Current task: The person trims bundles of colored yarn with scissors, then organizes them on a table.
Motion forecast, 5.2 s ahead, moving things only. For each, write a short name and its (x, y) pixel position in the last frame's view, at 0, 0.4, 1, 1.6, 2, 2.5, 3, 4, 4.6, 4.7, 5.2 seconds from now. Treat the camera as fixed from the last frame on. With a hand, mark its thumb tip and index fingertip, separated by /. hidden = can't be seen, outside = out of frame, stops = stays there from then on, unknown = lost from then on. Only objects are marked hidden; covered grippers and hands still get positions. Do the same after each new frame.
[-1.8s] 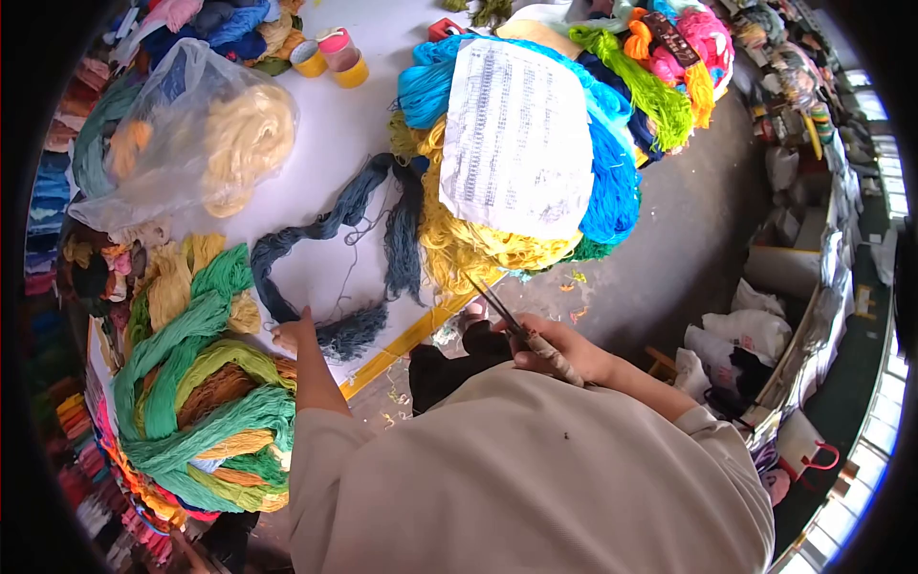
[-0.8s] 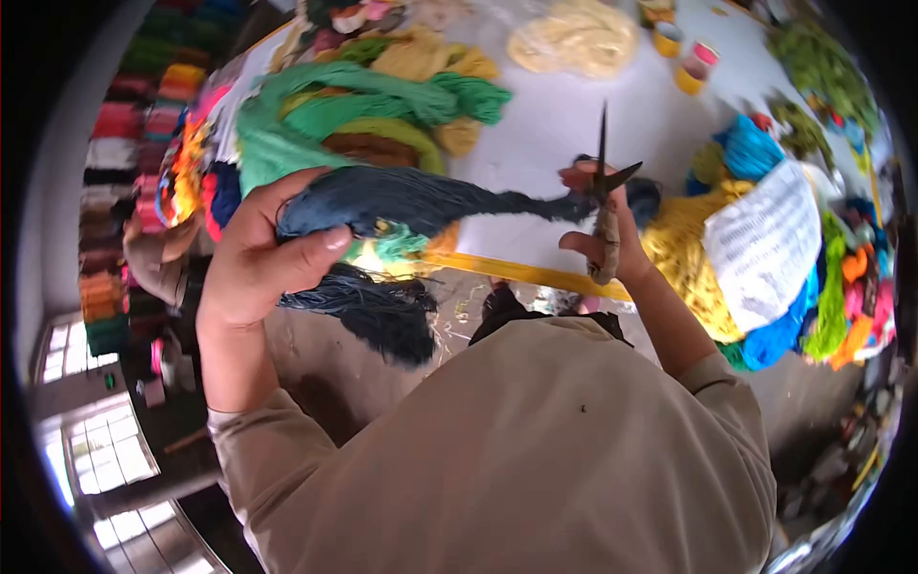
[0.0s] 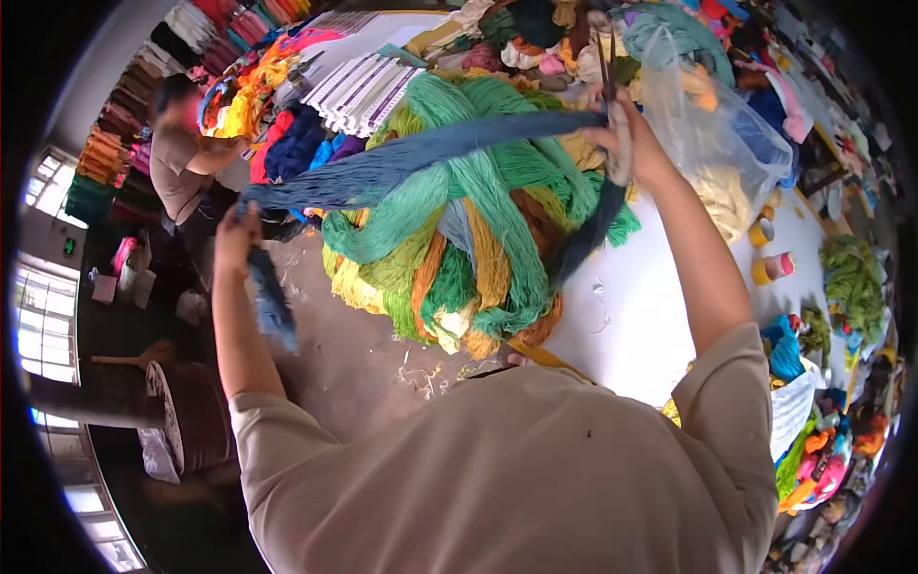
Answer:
dark gray-blue yarn hank: (430, 148) (481, 134) (532, 143) (549, 148) stops
large metal scissors: (612, 108) (632, 235) (644, 346) (658, 350) stops
printed paper sheet: (792, 409) (792, 409) (792, 409) (792, 409) (782, 425) (780, 427) (774, 427) (697, 263) (687, 274) stops
bundle of blue and yellow yarn: (782, 359) (782, 359) (782, 359) (782, 359) (782, 359) (782, 359) (782, 359) (782, 359) (816, 407) (815, 393) (822, 398)
left hand: (260, 208)/(256, 210) (412, 163)/(399, 125) (447, 153)/(446, 117) (707, 362)/(722, 344) (766, 404)/(766, 388) (768, 415)/(767, 407) (762, 416)/(764, 407) (678, 289)/(669, 278) (706, 381)/(703, 370) (715, 381)/(712, 372) (721, 386)/(722, 391)
right hand: (589, 140)/(596, 98) (622, 239)/(628, 225) (641, 351)/(651, 347) (631, 445)/(644, 438) (637, 507)/(637, 508) (655, 496)/(653, 497) (645, 501)/(642, 502) (760, 497)/(770, 502) (800, 410)/(803, 405) (791, 425)/(800, 419) (810, 407)/(816, 399)

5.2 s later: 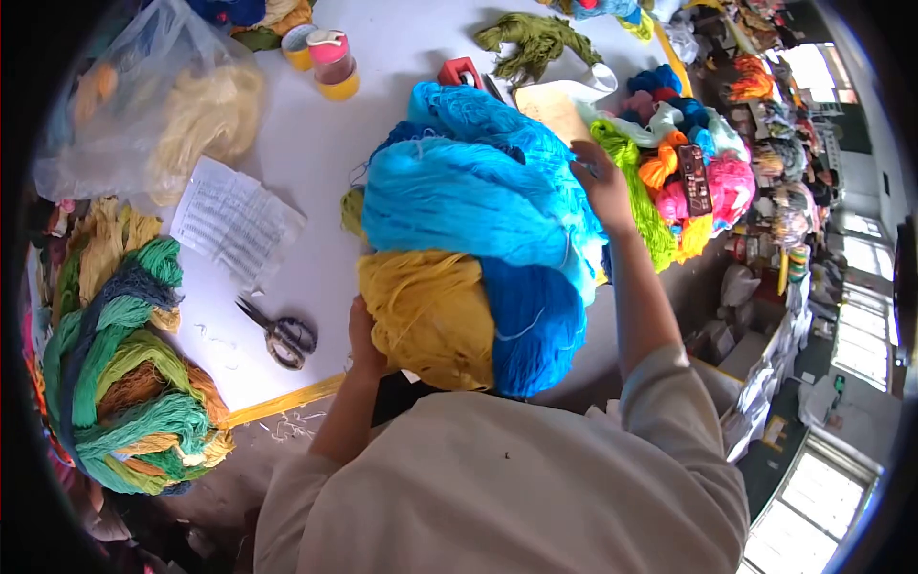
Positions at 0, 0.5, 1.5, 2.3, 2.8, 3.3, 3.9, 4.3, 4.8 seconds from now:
bundle of blue and yellow yarn: (476, 241) (470, 250) (475, 253) (485, 269) (319, 321) (358, 223) (417, 181) (411, 139) (411, 139)
mint-teal yarn bundle with tag: hidden hidden hidden hidden hidden (385, 273) (475, 286) (472, 303) (459, 300)
left hand: (359, 297)/(381, 287) (381, 311)/(394, 291) (414, 290)/(404, 272) (416, 275)/(386, 254) (434, 280)/(401, 231) (492, 269)/(464, 213) (526, 260)/(503, 210) (464, 304)/(426, 270) (443, 273)/(410, 242)
right hand: (566, 170)/(572, 148) (608, 202)/(604, 173) unknown

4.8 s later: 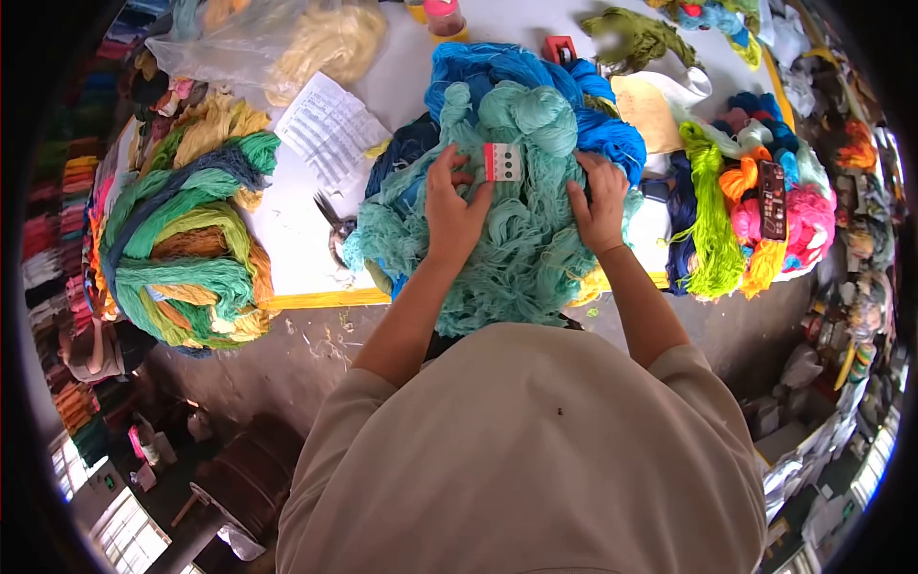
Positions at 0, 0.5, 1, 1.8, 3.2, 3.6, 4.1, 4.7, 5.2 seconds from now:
mint-teal yarn bundle with tag: (499, 215) (483, 216) (479, 214) (500, 212) (477, 197) (477, 196) (476, 193) (463, 199) (429, 214)
left hand: (490, 185)/(467, 150) (479, 174)/(482, 139) (483, 158)/(489, 142) (448, 133)/(446, 129) (494, 195)/(447, 128) (494, 194)/(450, 128) (494, 194)/(451, 129) (468, 191)/(448, 138) (429, 220)/(418, 167)
right hand: (570, 184)/(578, 154) (585, 198)/(624, 187) (541, 233)/(579, 216) (601, 233)/(619, 240) (603, 219)/(616, 192) (604, 217)/(616, 191) (599, 204)/(626, 206) (566, 197)/(599, 195) (440, 235)/(446, 182)

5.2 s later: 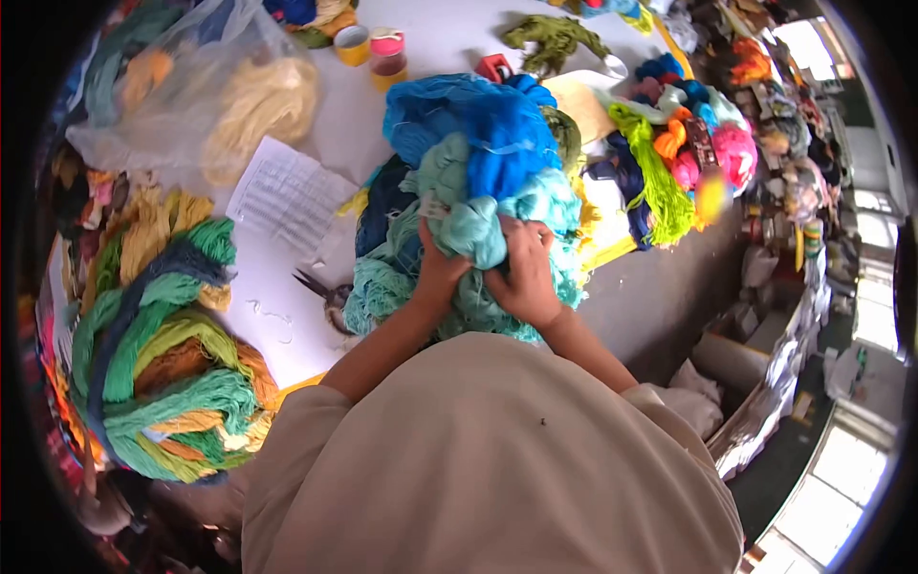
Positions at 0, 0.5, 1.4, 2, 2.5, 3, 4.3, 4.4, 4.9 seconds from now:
mint-teal yarn bundle with tag: (473, 251) (477, 254) (448, 253) (549, 256) (430, 241) (293, 445) (141, 423) (140, 423) (151, 377)
left hand: (474, 257)/(429, 211) (468, 217)/(427, 189) (408, 255)/(429, 231) (500, 388)/(486, 293) (381, 432)/(354, 360) (292, 510)/(283, 462) (119, 470)/(116, 478) (110, 472)/(99, 482) (117, 404)/(100, 393)
right hand: (496, 266)/(499, 218) (562, 260)/(558, 221) (433, 296)/(413, 247) (508, 305)/(500, 253) (444, 349)/(434, 282) (302, 535)/(250, 497) (122, 455)/(99, 453) (120, 453)/(97, 450) (135, 404)/(115, 403)

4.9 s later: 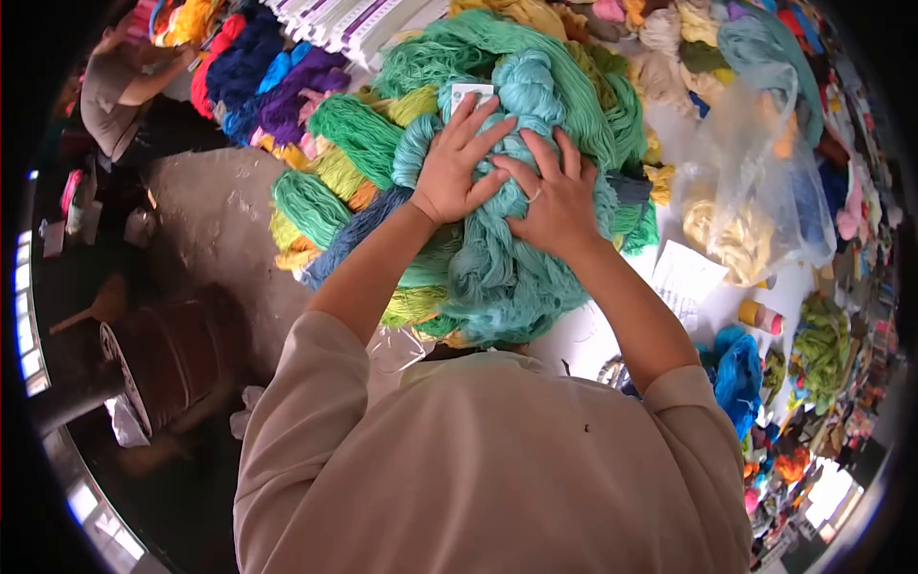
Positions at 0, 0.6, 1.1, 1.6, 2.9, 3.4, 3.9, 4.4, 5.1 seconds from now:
printed paper sheet: (684, 281) (684, 281) (684, 281) (684, 281) (684, 281) (684, 281) (672, 295) stops
mint-teal yarn bundle with tag: (505, 194) (533, 224) (534, 265) stops
left hand: (506, 172)/(513, 122) (514, 184)/(523, 134) (526, 201)/(515, 153) (638, 373)/(663, 359) (607, 351)/(602, 316) (627, 359)/(633, 332) (631, 376)/(648, 352) (590, 345)/(575, 317) unknown
right hand: (516, 215)/(500, 160) (545, 279)/(564, 248) outside (763, 532)/(764, 538) (728, 426)/(744, 425) stops

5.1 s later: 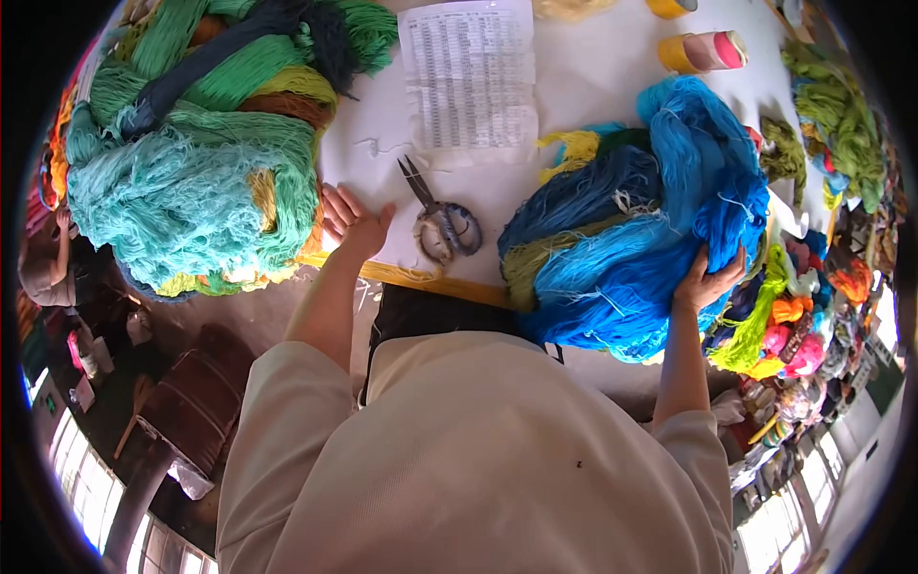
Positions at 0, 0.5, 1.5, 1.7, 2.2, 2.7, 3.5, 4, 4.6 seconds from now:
royal blue yarn hank: (663, 265) (663, 265) (663, 265) (663, 265) (663, 265) (663, 265) (668, 260) (688, 417) (407, 354)

